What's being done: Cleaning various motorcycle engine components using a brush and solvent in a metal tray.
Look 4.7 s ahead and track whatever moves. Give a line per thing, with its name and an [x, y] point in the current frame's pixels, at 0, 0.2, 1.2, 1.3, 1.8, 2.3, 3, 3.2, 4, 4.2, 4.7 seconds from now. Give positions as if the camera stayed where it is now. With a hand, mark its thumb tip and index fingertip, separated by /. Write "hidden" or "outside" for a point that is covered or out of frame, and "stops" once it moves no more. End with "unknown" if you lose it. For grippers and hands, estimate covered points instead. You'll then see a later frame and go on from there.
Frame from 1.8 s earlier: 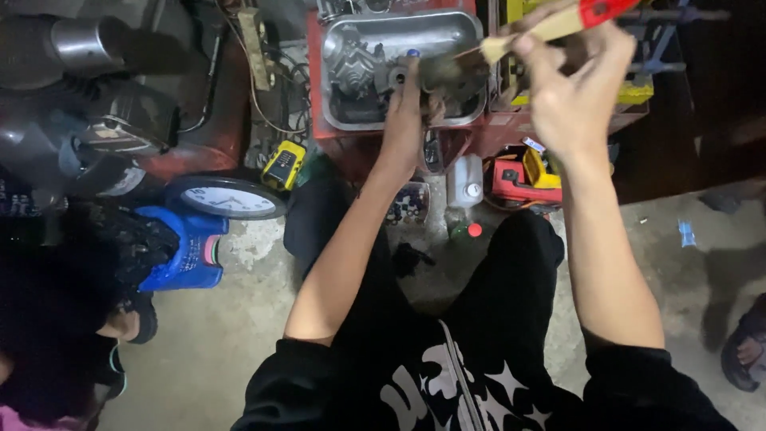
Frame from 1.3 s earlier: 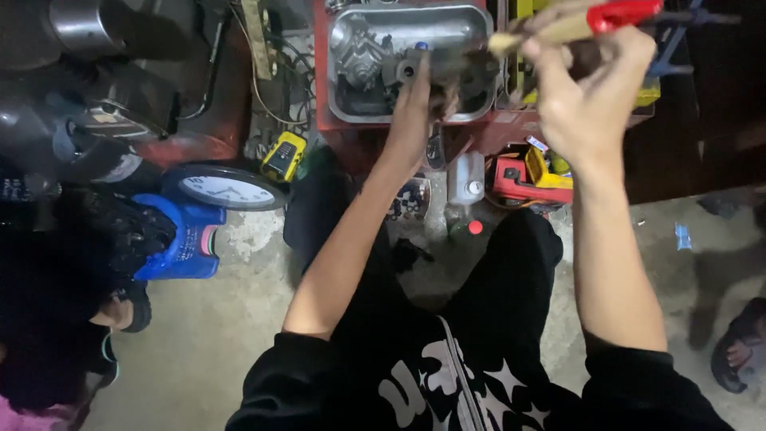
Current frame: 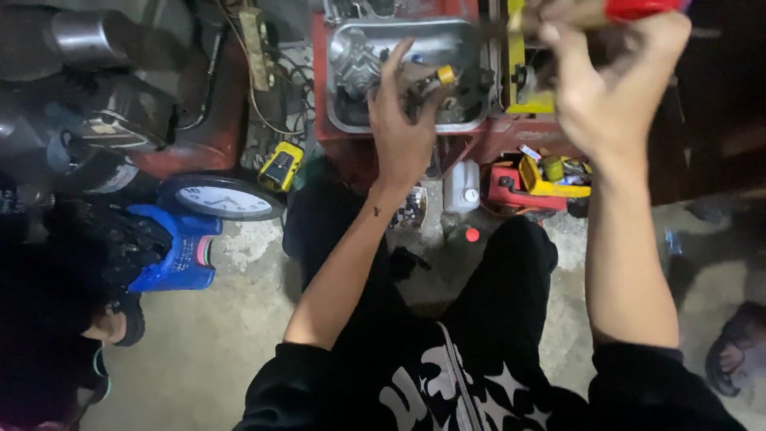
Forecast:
wooden paintbrush with red-tipped handle: [569, 17] [549, 15] [562, 35] [542, 50] [552, 45] [573, 41] [565, 86] [572, 85] [570, 88] [564, 100] [591, 92]
small metal part with yellow cap: [436, 79] [438, 76] [442, 78] [442, 96] [441, 80] [445, 93] [451, 109] [445, 122] [444, 134] stops
left hand: [447, 87]/[409, 42] [449, 88]/[410, 42] [426, 79]/[439, 67] [427, 81]/[436, 72] [433, 84]/[439, 63] [437, 88]/[443, 64] [442, 121]/[452, 106] [438, 130]/[448, 114] [435, 136]/[444, 123] stops
right hand: [547, 16]/[539, 32] [538, 22]/[545, 40] [545, 30]/[547, 30] [539, 43]/[544, 47] [540, 36]/[551, 30] [502, 54]/[542, 21] [530, 85]/[549, 70] [526, 85]/[553, 69] [524, 96]/[562, 78] [519, 113]/[550, 94] [535, 93]/[576, 76]

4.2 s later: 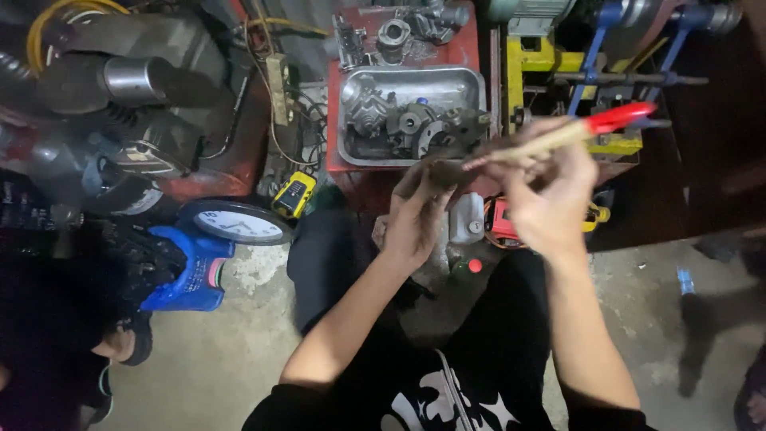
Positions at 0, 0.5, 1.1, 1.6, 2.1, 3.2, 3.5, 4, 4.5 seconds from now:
wooden paintbrush with red-tipped handle: [539, 145] [561, 139] [567, 120] [543, 125] [554, 152] [560, 170] [534, 190] [574, 200] [534, 180]
small metal part with yellow cap: [440, 176] [443, 172] [439, 174] [441, 172] [439, 171] [446, 201] [443, 198] [447, 209] [445, 198]
left hand: [433, 174]/[441, 160] [432, 176]/[439, 159] [450, 179]/[414, 142] [447, 180]/[421, 143] [431, 172]/[443, 159] [437, 198]/[448, 186] [437, 200]/[449, 190] [439, 209]/[446, 203] [433, 201]/[440, 194]
right hand: [501, 155]/[525, 140] [513, 138]/[545, 125] [513, 127]/[538, 112] [513, 138]/[521, 123] [516, 149]/[536, 142] [527, 169]/[543, 167] [504, 197]/[514, 194] [524, 199]/[557, 196] [511, 189]/[521, 185]

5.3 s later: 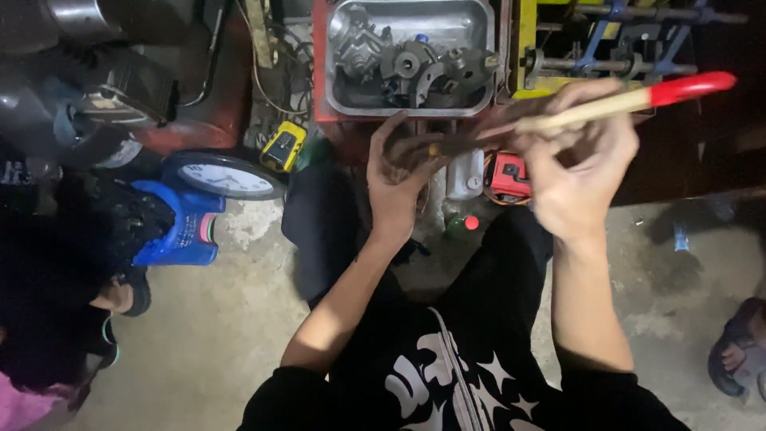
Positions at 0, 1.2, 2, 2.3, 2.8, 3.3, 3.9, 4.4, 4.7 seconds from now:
wooden paintbrush with red-tipped handle: [569, 116] [509, 70] [514, 127] [524, 122] outside outside outside outside [584, 2]
small metal part with yellow cap: [426, 152] [436, 152] [425, 148] [423, 138] [407, 80] [413, 40] [436, 49] [444, 75] [435, 60]
left hand: [439, 162]/[406, 119] [436, 157]/[419, 119] [415, 151]/[426, 135] [414, 136]/[423, 121] [395, 66]/[405, 63] [401, 20]/[396, 18] [427, 27]/[423, 34] [437, 56]/[443, 46] [450, 71]/[426, 19]
right hand: [514, 118]/[542, 111] [486, 100]/[487, 85] [481, 139]/[496, 129] [479, 123]/[504, 117] [465, 18]/outside outside outside [529, 20]/outside [527, 27]/outside

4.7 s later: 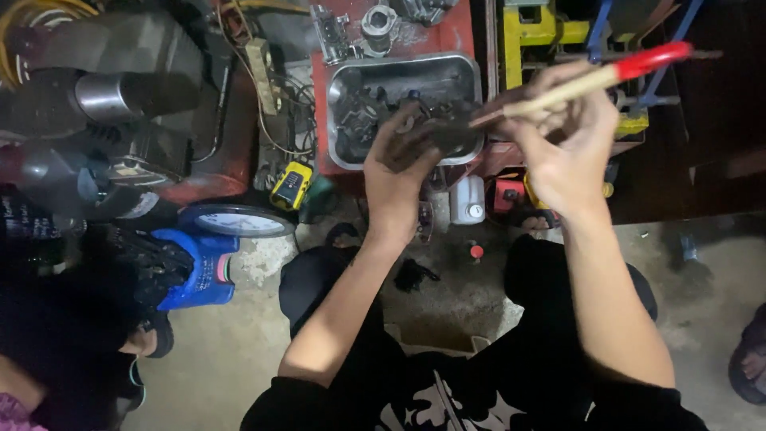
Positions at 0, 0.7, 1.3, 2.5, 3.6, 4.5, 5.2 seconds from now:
wooden paintbrush with red-tipped handle: [553, 96] [570, 89] [554, 99] [568, 90] [557, 96] [548, 96] [555, 100]
left hand: [440, 151]/[415, 107] [433, 137]/[437, 122] [427, 135]/[440, 125] [434, 144]/[426, 115] [446, 148]/[413, 105] [424, 81]/[439, 81] [432, 124]/[432, 121]
right hand: [506, 113]/[532, 93] [519, 96]/[550, 82] [510, 104]/[534, 89] [518, 101]/[546, 85] [522, 103]/[540, 91] [515, 112]/[537, 93] [523, 112]/[546, 96]

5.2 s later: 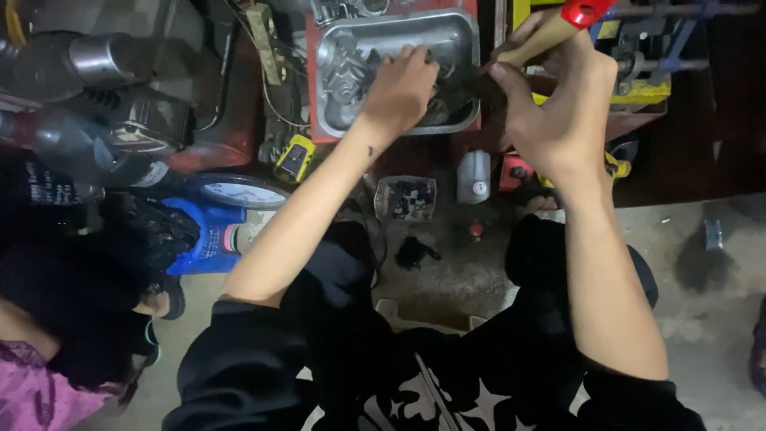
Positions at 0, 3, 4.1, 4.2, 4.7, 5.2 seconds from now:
wooden paintbrush with red-tipped handle: [530, 48] [443, 104] [456, 111] [474, 116] [514, 100] [566, 42]
left hand: [421, 88]/[422, 85] [388, 180]/[369, 193] [421, 199]/[422, 199] [420, 198]/[422, 200] [420, 200]/[421, 207] [428, 150]/[438, 133]
right hand: [497, 64]/[518, 42] [454, 90]/[463, 73] [437, 135]/[439, 102] [455, 135]/[459, 101] [485, 111]/[505, 81] [518, 57]/[563, 22]

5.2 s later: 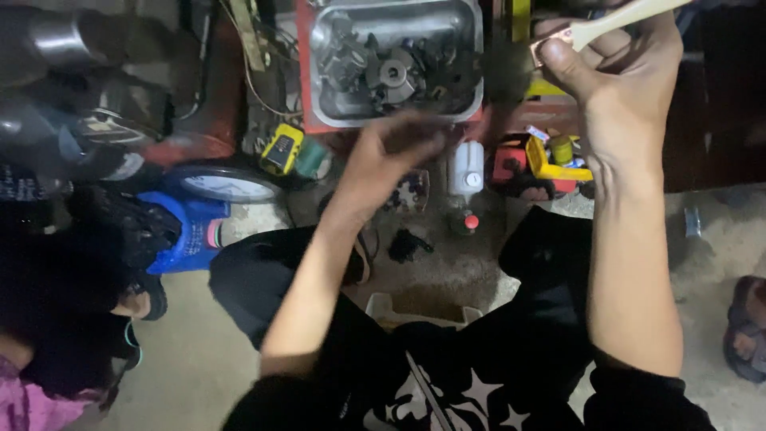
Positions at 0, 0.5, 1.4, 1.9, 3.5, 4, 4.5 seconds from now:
wooden paintbrush with red-tipped handle: [592, 29] [631, 21] [588, 42] [604, 53] [454, 135] [423, 162] [419, 140]
small dark metal engine part: [433, 129] [452, 62] [445, 70] [462, 67] [415, 71] [372, 44] [377, 43]
left hand: [440, 142]/[449, 124] [439, 77]/[432, 34] [433, 89]/[401, 35] [430, 91]/[443, 73] [399, 68]/[442, 66] [360, 51]/[380, 47] [368, 49]/[400, 54]
right hand: [539, 44]/[590, 7] [569, 28]/outside [514, 51]/[590, 22] [535, 59]/[586, 37] [441, 121]/[435, 109] unknown

